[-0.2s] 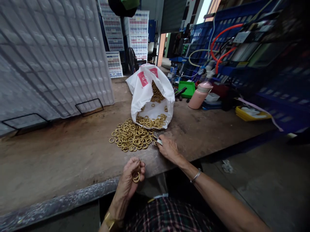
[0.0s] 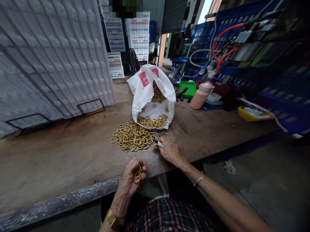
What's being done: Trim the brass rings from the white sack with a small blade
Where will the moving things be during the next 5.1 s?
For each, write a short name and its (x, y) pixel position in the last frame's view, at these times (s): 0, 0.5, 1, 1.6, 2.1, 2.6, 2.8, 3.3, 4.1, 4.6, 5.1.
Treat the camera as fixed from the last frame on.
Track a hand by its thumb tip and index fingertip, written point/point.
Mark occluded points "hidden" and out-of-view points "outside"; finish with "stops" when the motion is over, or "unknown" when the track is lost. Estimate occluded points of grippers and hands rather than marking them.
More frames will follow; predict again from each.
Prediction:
small white-handled blade: (159, 143) (148, 154) (148, 153) (146, 158) (147, 149) (139, 141) (140, 141) (147, 148) (145, 151) stops
handful of brass rings: (138, 175) (136, 175) (137, 175) (137, 176) (137, 177) (130, 175) (130, 173) hidden hidden hidden hidden
brass ring: (157, 147) (141, 156) (140, 157) (139, 158) (138, 159) hidden hidden hidden hidden hidden hidden
brass ring: hidden hidden hidden hidden hidden hidden (140, 148) (141, 152) (139, 155) stops
left hand: (140, 160)/(140, 161) (140, 156)/(140, 158) (141, 156)/(141, 161) (139, 155)/(140, 160) (138, 159)/(139, 165) (133, 158)/(135, 159) (133, 157)/(133, 162) (140, 159)/(142, 152) (139, 155)/(140, 159) (138, 155)/(140, 161) (136, 156)/(137, 161)
right hand: (160, 145)/(158, 144) (144, 154)/(142, 154) (142, 152)/(145, 156) (147, 160)/(142, 159) (149, 151)/(146, 148) (142, 143)/(140, 141) (142, 142)/(140, 141) (142, 152)/(143, 155) (138, 153)/(142, 158) (139, 152)/(142, 160) (141, 153)/(143, 159)

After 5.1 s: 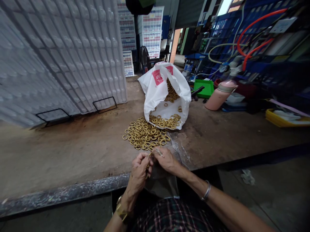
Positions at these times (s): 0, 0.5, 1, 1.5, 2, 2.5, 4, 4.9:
small white-handled blade: (158, 152) (154, 157) (150, 145) (149, 145) (148, 146) (153, 153) (150, 154) (142, 149)
handful of brass rings: hidden hidden (143, 173) (140, 172) (141, 170) hidden (144, 176) (133, 172)
left hand: (150, 154)/(150, 160) (149, 156)/(149, 162) (146, 156)/(146, 162) (145, 158)/(144, 157) (142, 153)/(143, 154) (146, 152)/(146, 155) (146, 156)/(146, 162) (135, 159)/(136, 157)
right hand: (153, 152)/(155, 158) (158, 161)/(153, 158) (151, 147)/(149, 144) (150, 147)/(147, 142) (151, 148)/(148, 147) (147, 153)/(147, 156) (153, 157)/(148, 157) (144, 151)/(144, 145)

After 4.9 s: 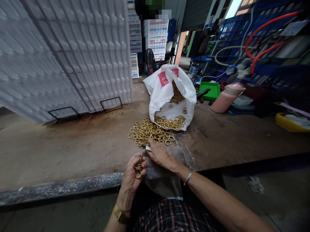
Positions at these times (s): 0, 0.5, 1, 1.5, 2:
small white-handled blade: (147, 148) (155, 149) (156, 151) (165, 151) (159, 158)
handful of brass rings: (139, 169) (144, 172) (149, 174) (154, 176) hidden
brass ring: hidden (147, 152) (150, 154) (156, 157) (156, 157)
left hand: (140, 156)/(141, 155) (144, 153)/(144, 152) (152, 156)/(153, 160) (157, 157)/(156, 161) (157, 154)/(156, 160)
right hand: (149, 150)/(149, 144) (149, 150)/(149, 150) (151, 152)/(155, 157) (158, 149)/(157, 154) (163, 161)/(157, 158)

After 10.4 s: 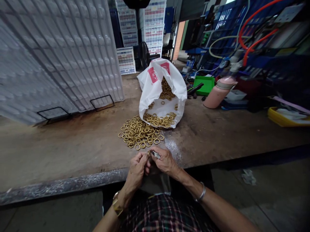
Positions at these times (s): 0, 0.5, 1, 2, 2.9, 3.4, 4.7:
small white-handled blade: (156, 155) (155, 152) (156, 152) (156, 147) (156, 149) (153, 151) (163, 138)
brass ring: (156, 141) (156, 141) (156, 141) hidden (150, 151) (146, 154) (146, 157)
left hand: (148, 153)/(149, 159) (149, 156)/(150, 161) (148, 158)/(149, 162) (147, 161)/(150, 167) (145, 152)/(146, 152) (146, 154)/(146, 158) (144, 156)/(145, 163)
right hand: (151, 155)/(148, 154) (148, 151)/(150, 156) (149, 150)/(151, 157) (160, 150)/(156, 146) (151, 150)/(151, 149) (146, 150)/(149, 156) (166, 142)/(163, 137)

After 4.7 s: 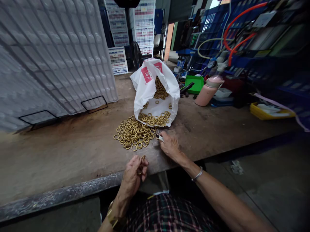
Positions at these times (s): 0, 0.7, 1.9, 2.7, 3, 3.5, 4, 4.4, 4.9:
small white-handled blade: (159, 137) (153, 145) (147, 151) (146, 155) (143, 156) (142, 145) (141, 145) (147, 148) (147, 148)
brass ring: hidden (150, 147) (139, 155) (140, 158) (137, 159) hidden hidden hidden hidden
small bunch of brass rings: (139, 171) (138, 167) hidden hidden hidden (131, 171) (129, 170) (136, 165) hidden
left hand: (141, 157)/(143, 164) (139, 153)/(140, 155) (140, 155)/(141, 161) (139, 156)/(139, 161) (139, 158)/(139, 164) (132, 156)/(134, 159) (132, 157)/(131, 159) (137, 148)/(137, 147) (139, 149)/(139, 152)
right hand: (163, 141)/(159, 137) (154, 147)/(150, 145) (141, 152)/(143, 157) (147, 157)/(142, 156) (149, 159)/(144, 156) (144, 147)/(142, 143) (145, 147)/(141, 143) (146, 150)/(141, 146) (141, 147)/(142, 151)

